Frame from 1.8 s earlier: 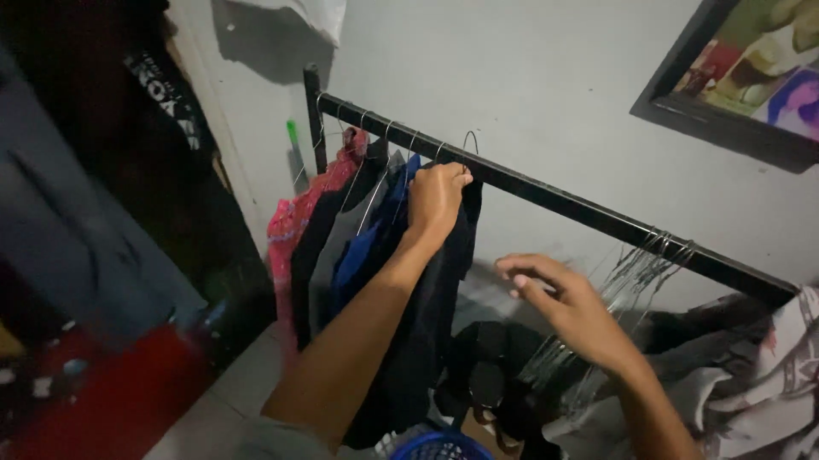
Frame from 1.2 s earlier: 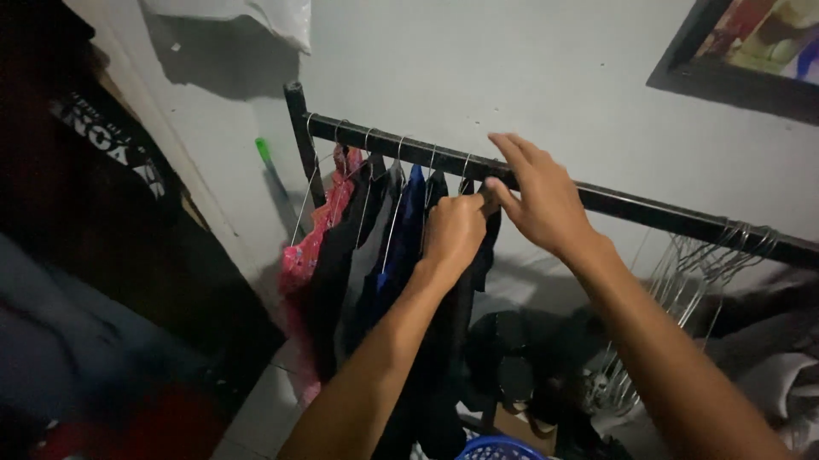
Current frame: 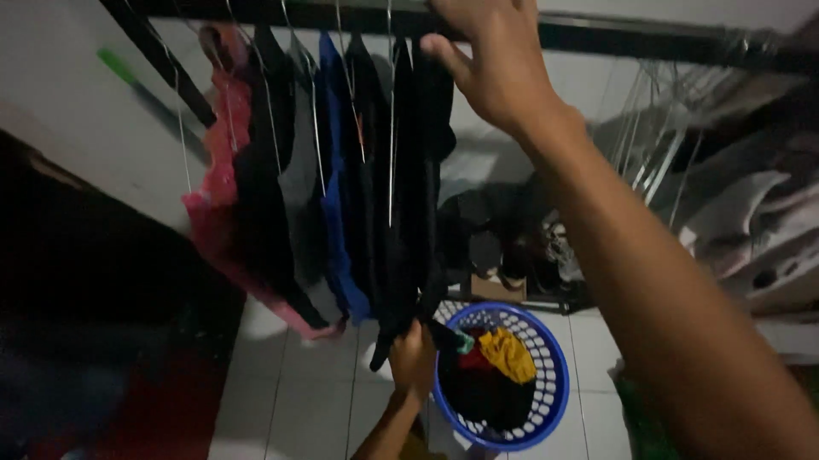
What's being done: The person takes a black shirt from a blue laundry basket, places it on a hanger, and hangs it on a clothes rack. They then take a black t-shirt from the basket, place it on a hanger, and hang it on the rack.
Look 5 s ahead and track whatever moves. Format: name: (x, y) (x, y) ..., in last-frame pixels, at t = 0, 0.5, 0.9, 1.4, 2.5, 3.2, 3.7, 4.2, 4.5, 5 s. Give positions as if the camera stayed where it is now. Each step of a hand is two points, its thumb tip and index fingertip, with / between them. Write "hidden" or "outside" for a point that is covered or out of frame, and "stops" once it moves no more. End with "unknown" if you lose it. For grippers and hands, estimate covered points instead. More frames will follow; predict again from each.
plain black shirt: (420, 198) (528, 287) (525, 303) stops
black t-shirt with white print: (486, 396) (486, 396) (486, 396) (486, 396) (498, 410) (494, 408) (523, 389) (605, 440) (582, 407) (649, 398)
left hand: (425, 326)/(427, 332) (466, 404)/(463, 405) (500, 403)/(494, 397) (489, 372)/(483, 366) (486, 364)/(477, 361) (476, 386)/(477, 389) (543, 404)/(524, 398) (651, 442)/(620, 415) (571, 405)/(553, 397) (557, 414)/(527, 396)
right hand: (424, 48)/(421, 5) (557, 377)/(535, 372) (597, 408)/(583, 398) (527, 379)/(523, 367) (499, 381)/(505, 366) (507, 396)/(507, 385) (540, 403)/(546, 370) outside/(609, 447) (641, 375)/(628, 343) (804, 338)/(793, 336)

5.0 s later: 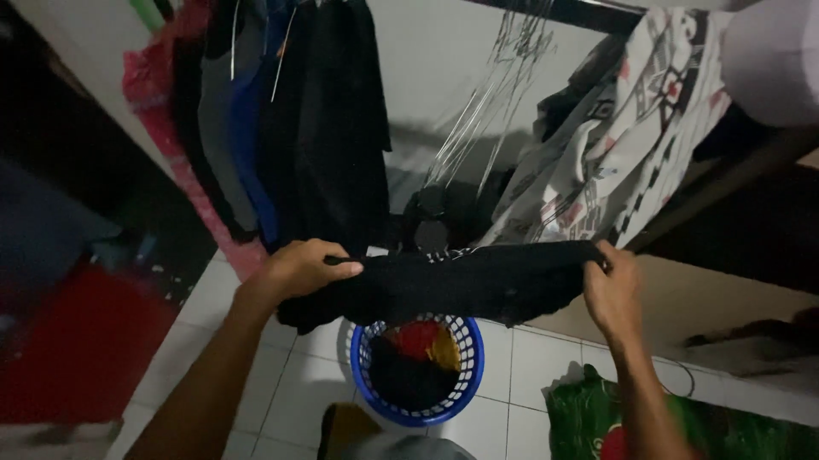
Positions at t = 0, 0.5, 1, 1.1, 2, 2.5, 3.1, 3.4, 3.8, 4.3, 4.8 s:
black t-shirt with white print: (448, 286) (460, 309) (440, 347) (434, 339) (363, 311) (432, 294) (303, 318) (191, 405) outside outside outside
left hand: (358, 266)/(353, 267) (420, 290)/(433, 317) (480, 284)/(495, 290) (488, 276)/(501, 289) (324, 299)/(349, 258) (386, 225)/(397, 225) (253, 253)/(268, 263) (194, 286)/(210, 283) outside outside outside
right hand: (589, 270)/(582, 268) (508, 239)/(504, 246) (486, 398)/(460, 405) (463, 416)/outside (449, 263)/(467, 251) (504, 277)/(499, 237) (387, 294)/(373, 264) (247, 348)/(250, 318) (124, 357)/(83, 350) (103, 323)/(61, 322) (120, 307)/(119, 236)

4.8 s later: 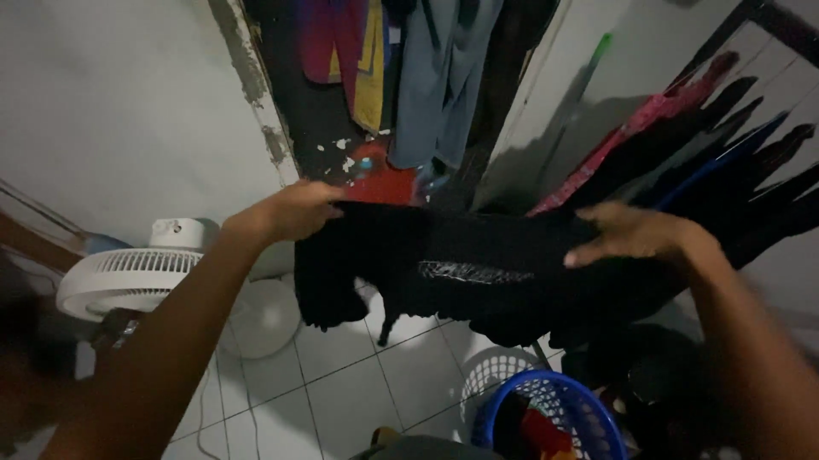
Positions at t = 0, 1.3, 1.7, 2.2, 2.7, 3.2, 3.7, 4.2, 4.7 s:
black t-shirt with white print: (448, 271) (427, 276) (419, 282) (411, 298) (409, 263) (433, 273) (420, 319) (435, 263) (430, 330)
left hand: (332, 217)/(345, 212) (302, 262)/(314, 256) (320, 279)/(317, 245) (280, 248)/(279, 242) (274, 202)/(279, 207) (252, 170)/(263, 151) (295, 331)/(299, 324) (255, 173)/(277, 145) (285, 279)/(285, 280)
right hand: (571, 260)/(580, 210) (558, 238)/(558, 232) (554, 239)/(537, 229) (558, 217)/(552, 217) (565, 203)/(560, 185) (604, 158)/(600, 142) (564, 323)/(557, 319) (627, 174)/(621, 155) (559, 251)/(554, 257)

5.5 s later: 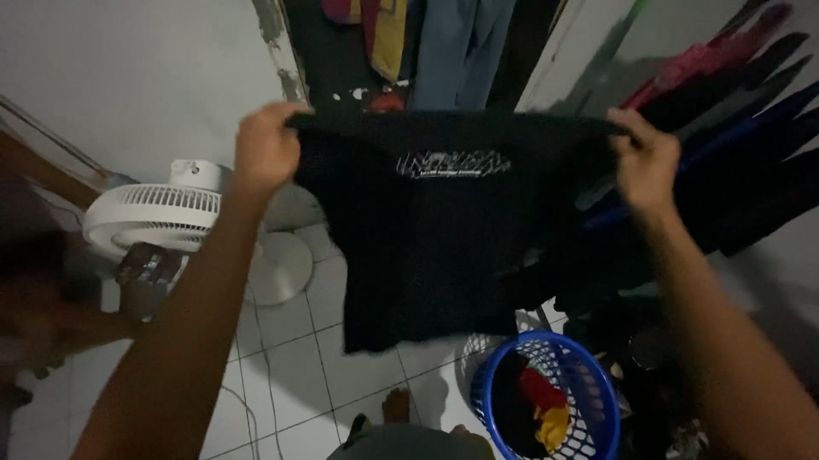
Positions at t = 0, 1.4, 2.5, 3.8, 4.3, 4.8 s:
black t-shirt with white print: (442, 224) (489, 268) (644, 377) outside outside outside
left hand: (286, 132)/(313, 109) (452, 188)/(458, 173) (631, 273)/(654, 278) outside outside outside
right hand: (615, 137)/(609, 113) (619, 283)/(616, 248) (698, 405)/(675, 397) outside outside outside

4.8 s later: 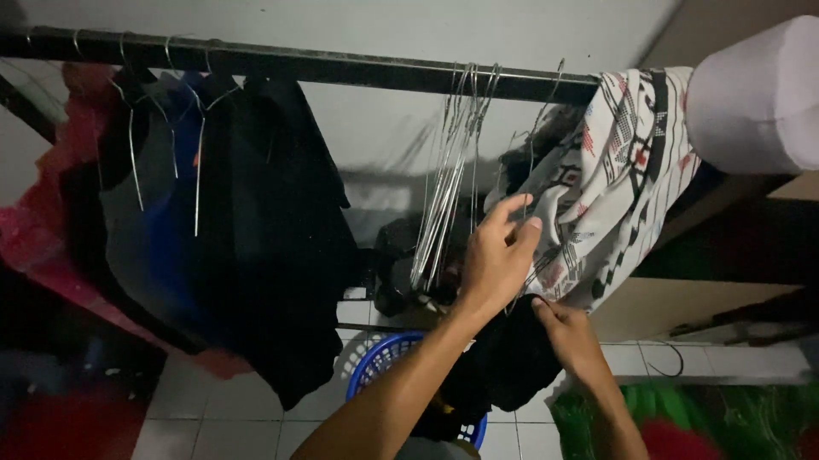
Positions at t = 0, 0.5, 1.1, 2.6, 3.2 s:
black t-shirt with white print: (509, 360) (504, 362) (485, 378) outside outside
metal wire hanger: (531, 192) (535, 189) (475, 388) outside outside
left hand: (534, 221)/(531, 198) (534, 217)/(535, 182) (443, 422)/(459, 372) outside outside
right hand: (535, 299)/(523, 318) (529, 315)/(525, 336) (498, 318)/(493, 331) outside outside

